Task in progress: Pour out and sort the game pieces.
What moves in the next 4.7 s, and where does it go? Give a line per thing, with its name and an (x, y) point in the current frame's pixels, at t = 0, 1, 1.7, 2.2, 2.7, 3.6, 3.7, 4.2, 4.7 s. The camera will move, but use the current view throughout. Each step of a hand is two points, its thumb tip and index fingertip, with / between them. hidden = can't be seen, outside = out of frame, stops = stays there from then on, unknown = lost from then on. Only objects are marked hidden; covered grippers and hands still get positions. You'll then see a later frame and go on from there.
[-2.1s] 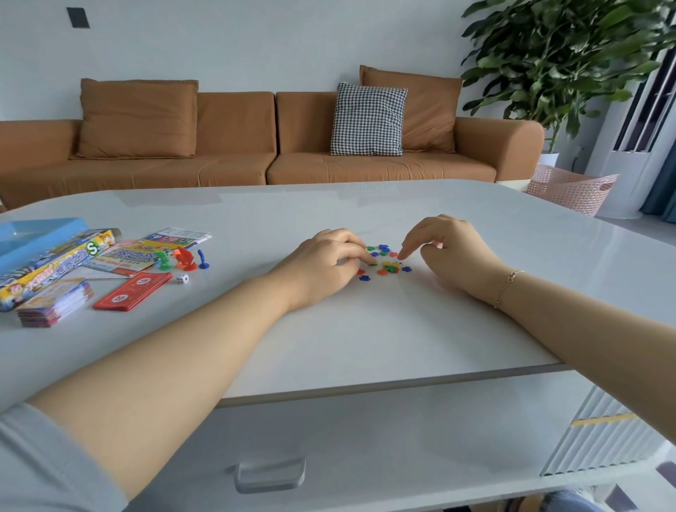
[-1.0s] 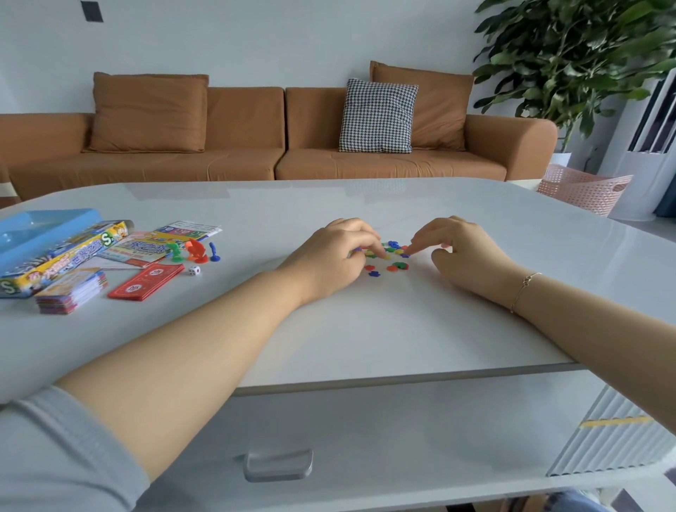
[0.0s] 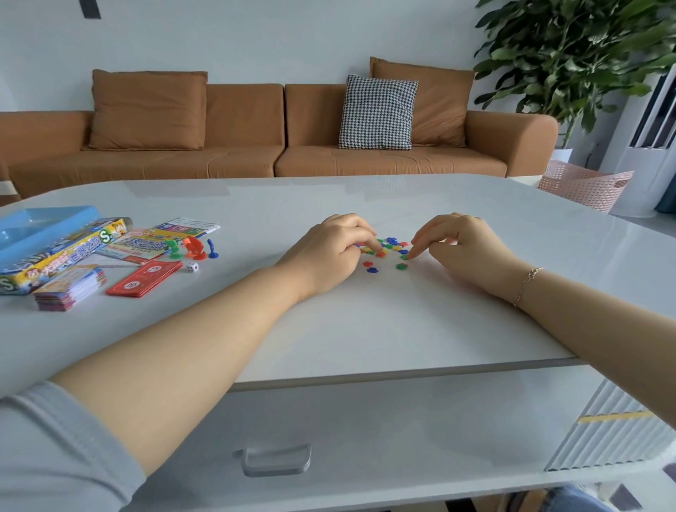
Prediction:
pile of small colorful tokens: (389, 250) (396, 250) (375, 249) (368, 248) (366, 249) (392, 244) (396, 245) (405, 256) (360, 264)
left hand: (344, 244)/(379, 251) (349, 261)/(393, 269) (321, 234)/(355, 253) (309, 247)/(353, 254) (305, 245)/(350, 256) (411, 246)/(399, 227) (417, 245)/(411, 232) (397, 250)/(406, 258) (342, 223)/(358, 224)
right hand: (436, 246)/(407, 255) (428, 250)/(404, 264) (428, 252)/(395, 255) (418, 267)/(370, 265) (414, 266)/(376, 262) (440, 211)/(422, 216) (441, 211)/(422, 215) (438, 220)/(417, 222) (389, 214)/(369, 230)

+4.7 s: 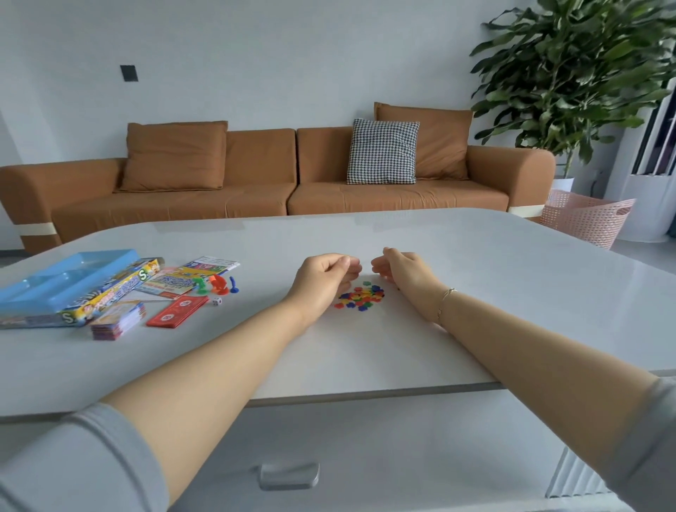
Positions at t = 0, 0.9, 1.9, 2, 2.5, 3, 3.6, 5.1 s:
pile of small colorful tokens: (361, 297) (286, 313) (281, 313) (287, 313) hidden hidden (245, 320) (245, 320)
colorful paper game map: (188, 276) (188, 276) (188, 276) (188, 276) (188, 276) (188, 276) (188, 276) (208, 265)
left hand: (344, 261)/(358, 261) (224, 276)/(252, 272) (299, 320)/(270, 281) (300, 315)/(288, 277) (298, 308)/(298, 316) (270, 307)/(261, 321) (242, 281)/(229, 300) (214, 258)/(195, 258)
right hand: (385, 252)/(369, 265) (292, 275)/(279, 297) (305, 246)/(282, 271) (330, 242)/(303, 263) (346, 246)/(318, 262) (325, 289)/(315, 299) (285, 316)/(271, 319) (288, 260)/(278, 276)

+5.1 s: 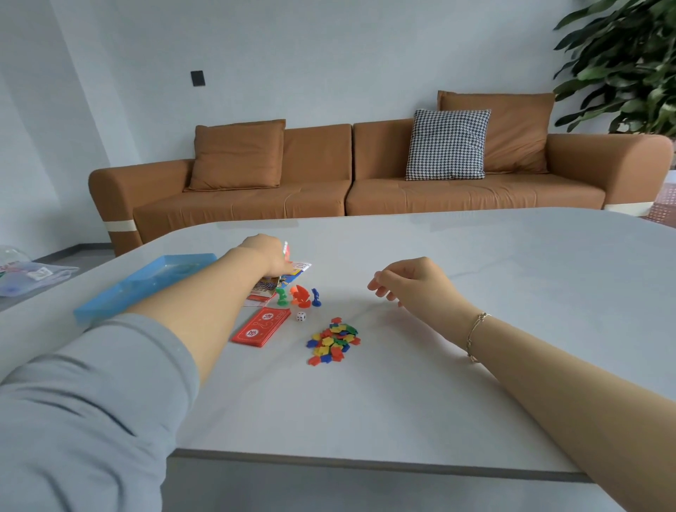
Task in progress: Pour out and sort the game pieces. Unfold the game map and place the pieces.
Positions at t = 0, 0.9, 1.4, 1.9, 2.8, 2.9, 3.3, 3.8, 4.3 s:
colorful paper game map: (283, 270) (344, 166) (489, 197) (499, 249) (512, 289) (508, 291) (494, 265) (488, 270) (494, 254)
left hand: (291, 265)/(272, 263) (311, 155)/(320, 152) (423, 145)/(438, 147) (479, 218)/(483, 219) (466, 232)/(499, 275) (475, 226)/(501, 278) (442, 256)/(445, 258) (457, 229)/(470, 236) (441, 218)/(451, 217)
right hand: (380, 273)/(369, 291) (410, 242)/(396, 240) (510, 184)/(505, 201) (524, 215)/(516, 237) (505, 235)/(491, 252) (502, 240)/(492, 255) (541, 230)/(538, 242) (517, 237)/(512, 270) (570, 251)/(566, 241)

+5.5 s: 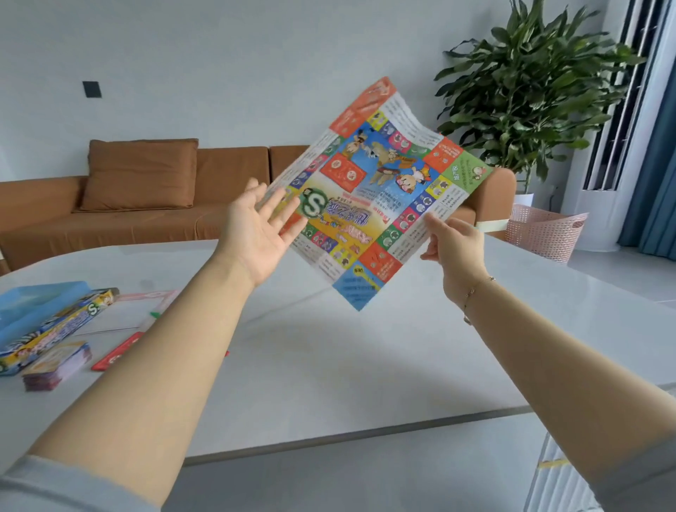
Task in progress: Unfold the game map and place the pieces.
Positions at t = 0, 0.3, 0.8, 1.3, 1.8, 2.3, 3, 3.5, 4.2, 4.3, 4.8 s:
colorful paper game map: (370, 192) (374, 237) (370, 290) (372, 283) (361, 289) (361, 305) (365, 311) stops
left hand: (268, 190)/(262, 180) (321, 234)/(332, 219) (366, 298)/(371, 301) (334, 294)/(354, 298) (352, 300)/(353, 310) (361, 302)/(352, 295) (347, 304)/(330, 287) (274, 275)/(283, 274) (152, 320)/(169, 297) (155, 316)/(169, 294) (167, 314)/(179, 310)
right hand: (430, 216)/(429, 232) (427, 242)/(430, 247) (416, 285)/(425, 288) (418, 287)/(420, 293) (413, 288)/(422, 292) (380, 301)/(390, 298) (383, 303)/(385, 292) (342, 285)/(337, 283) (182, 320)/(193, 298) (176, 319)/(185, 300) (195, 308)/(194, 309)

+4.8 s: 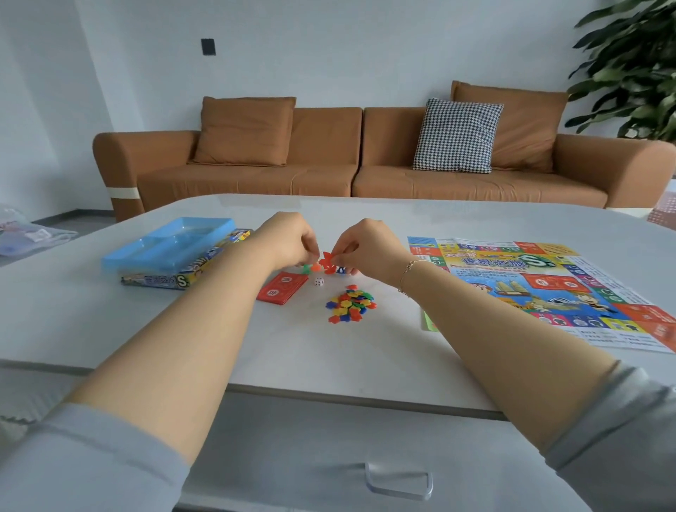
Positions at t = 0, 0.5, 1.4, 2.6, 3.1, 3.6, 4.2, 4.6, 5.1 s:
green pawn: (306, 268) (427, 251) (633, 308) (646, 324) (658, 319) (663, 319) (647, 312) (578, 291) (578, 291)
red pawn: (328, 263) (466, 247) outside outside (597, 294) stops
blue pawn: (341, 269) (482, 256) outside outside outside outside (616, 304) stops
left hand: (310, 259)/(318, 257) (434, 241)/(438, 240) (649, 300)/(651, 296) outside outside (665, 332)/(668, 323) (648, 324)/(650, 314) (554, 293)/(525, 277) (505, 275)/(488, 260)
right hand: (336, 257)/(334, 258) (476, 246)/(476, 248) outside outside outside outside/(675, 322) outside outside (587, 236)/(570, 237)

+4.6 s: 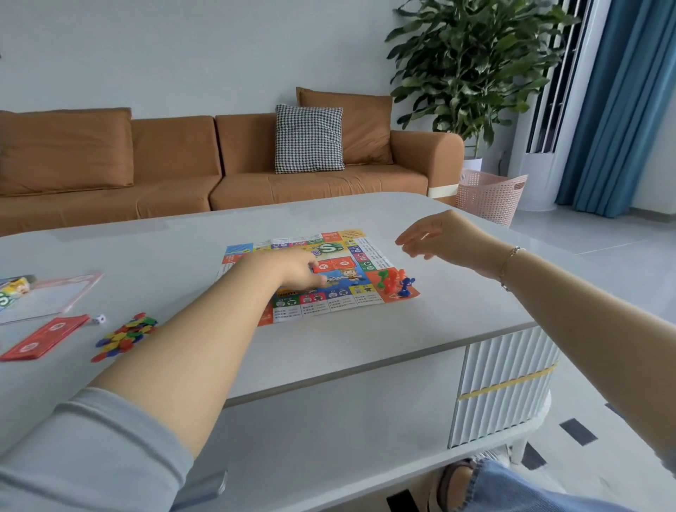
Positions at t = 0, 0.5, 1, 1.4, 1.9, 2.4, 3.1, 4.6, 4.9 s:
stack of red cards: (44, 337) (44, 337) (44, 337) (44, 337) (48, 339) (60, 340) (78, 253) (240, 305) (238, 301)
left hand: (328, 275)/(316, 265) (296, 268)/(290, 256) (207, 259)/(220, 264) (57, 313)/(54, 302) (66, 324)/(41, 307) (76, 339)/(46, 320) (71, 235)/(81, 241) (222, 308)/(211, 310) (226, 307)/(226, 300)
right hand: (408, 247)/(398, 245) (334, 226)/(325, 228) (282, 236)/(268, 240) (172, 274)/(162, 280) (160, 286)/(149, 292) (160, 285)/(145, 290) (174, 263)/(165, 269) (263, 312)/(265, 300) (256, 309)/(256, 304)

